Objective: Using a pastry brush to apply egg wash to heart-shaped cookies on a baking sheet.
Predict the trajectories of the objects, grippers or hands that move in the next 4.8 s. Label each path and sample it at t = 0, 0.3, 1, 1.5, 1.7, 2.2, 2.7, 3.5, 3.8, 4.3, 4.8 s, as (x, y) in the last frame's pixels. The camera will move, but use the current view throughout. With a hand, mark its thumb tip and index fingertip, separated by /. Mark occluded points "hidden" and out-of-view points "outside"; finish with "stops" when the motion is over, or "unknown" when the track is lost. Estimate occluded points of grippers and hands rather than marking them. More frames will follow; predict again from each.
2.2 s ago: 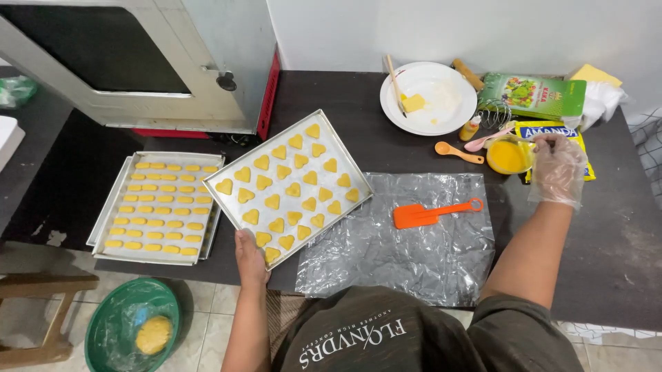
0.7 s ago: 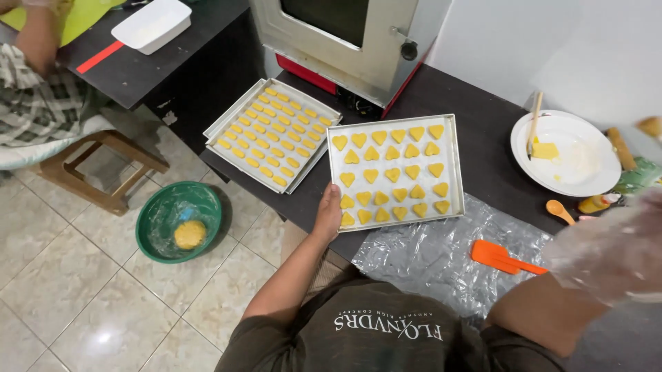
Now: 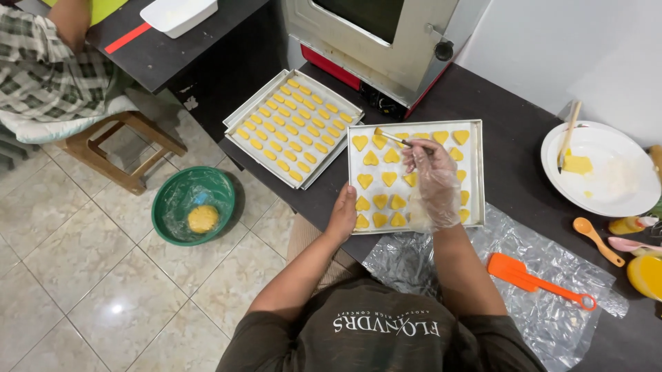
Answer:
small pastry brush: (402, 142) (388, 147) (379, 151) (390, 146) (391, 145) (382, 152) (390, 148) outside outside outside outside
right hand: (416, 146)/(413, 142) (400, 152)/(397, 147) (388, 155)/(386, 149) (400, 151)/(397, 145) (402, 151)/(399, 144) (393, 155)/(390, 149) (402, 152)/(398, 146) outside unknown

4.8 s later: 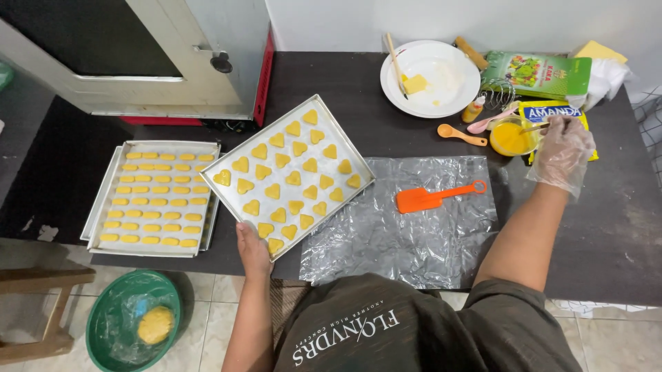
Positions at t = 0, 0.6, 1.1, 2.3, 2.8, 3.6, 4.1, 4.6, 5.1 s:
small pastry brush: (542, 125) (544, 124) (544, 124) (544, 121) (468, 113) (316, 96) (259, 149) (254, 150) (261, 144)

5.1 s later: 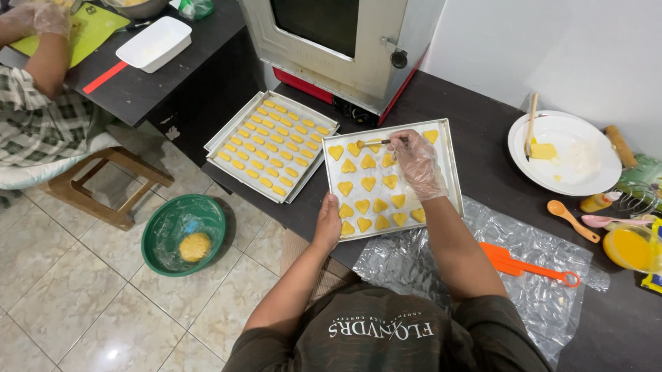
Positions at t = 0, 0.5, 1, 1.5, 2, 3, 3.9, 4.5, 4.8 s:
small pastry brush: (383, 142) (378, 145) (386, 144) (429, 124) outside (654, 243) outside outside outside
right hand: (395, 140)/(392, 138) (389, 143)/(387, 139) (399, 141)/(395, 139) (443, 128)/(445, 122) outside outside outside outside outside

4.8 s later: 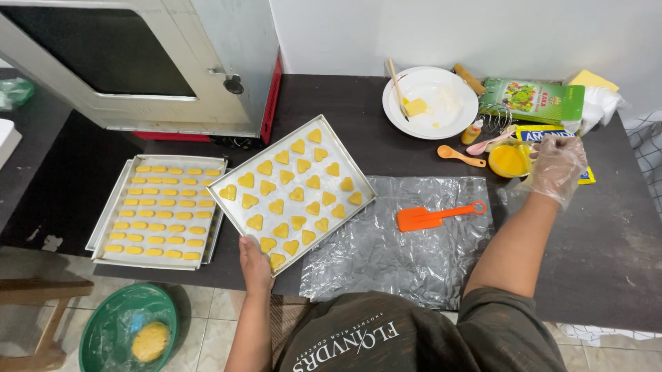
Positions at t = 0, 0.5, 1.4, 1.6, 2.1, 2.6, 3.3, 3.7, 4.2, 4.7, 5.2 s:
small pastry brush: (536, 144) (572, 115) (295, 156) (291, 162) (291, 161) (297, 154) (297, 162) (300, 151) (333, 111) (559, 91) (545, 146)
right hand: (553, 136)/(551, 143) (590, 118)/(589, 122) (307, 151)/(304, 146) (302, 158)/(299, 154) (301, 157)/(300, 155) (309, 151)/(307, 147) (307, 156)/(307, 155) (310, 147)/(309, 144) (352, 112)/(351, 108) (590, 95)/(578, 96) (572, 137)/(568, 141)

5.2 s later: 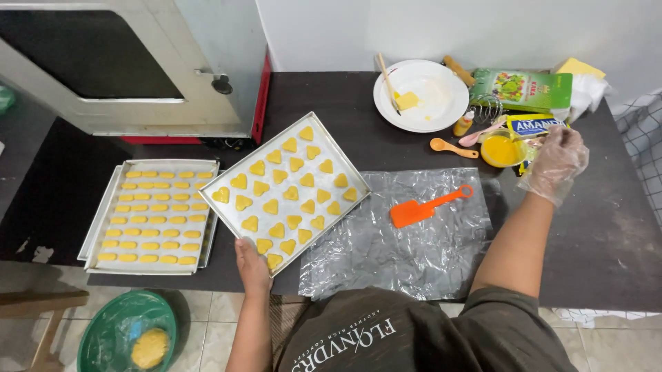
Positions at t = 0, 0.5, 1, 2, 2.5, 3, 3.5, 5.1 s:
small pastry brush: (536, 135) (524, 140) (533, 137) (522, 135) (525, 134) (522, 135) (526, 136) hidden
right hand: (562, 125)/(558, 129) (542, 128)/(543, 135) (552, 129)/(552, 134) (546, 127)/(544, 133) (542, 124)/(541, 136) (546, 125)/(545, 139) (550, 127)/(548, 138) unknown

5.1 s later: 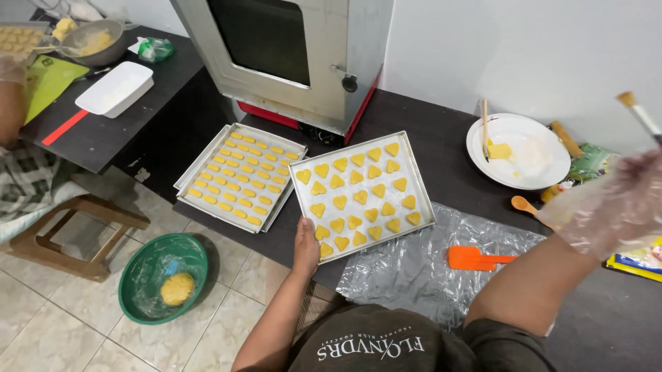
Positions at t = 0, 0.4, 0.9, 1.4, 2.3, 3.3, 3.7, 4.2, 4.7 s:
small pastry brush: hidden (432, 132) (396, 147) (383, 158) (375, 161) (387, 161) stops

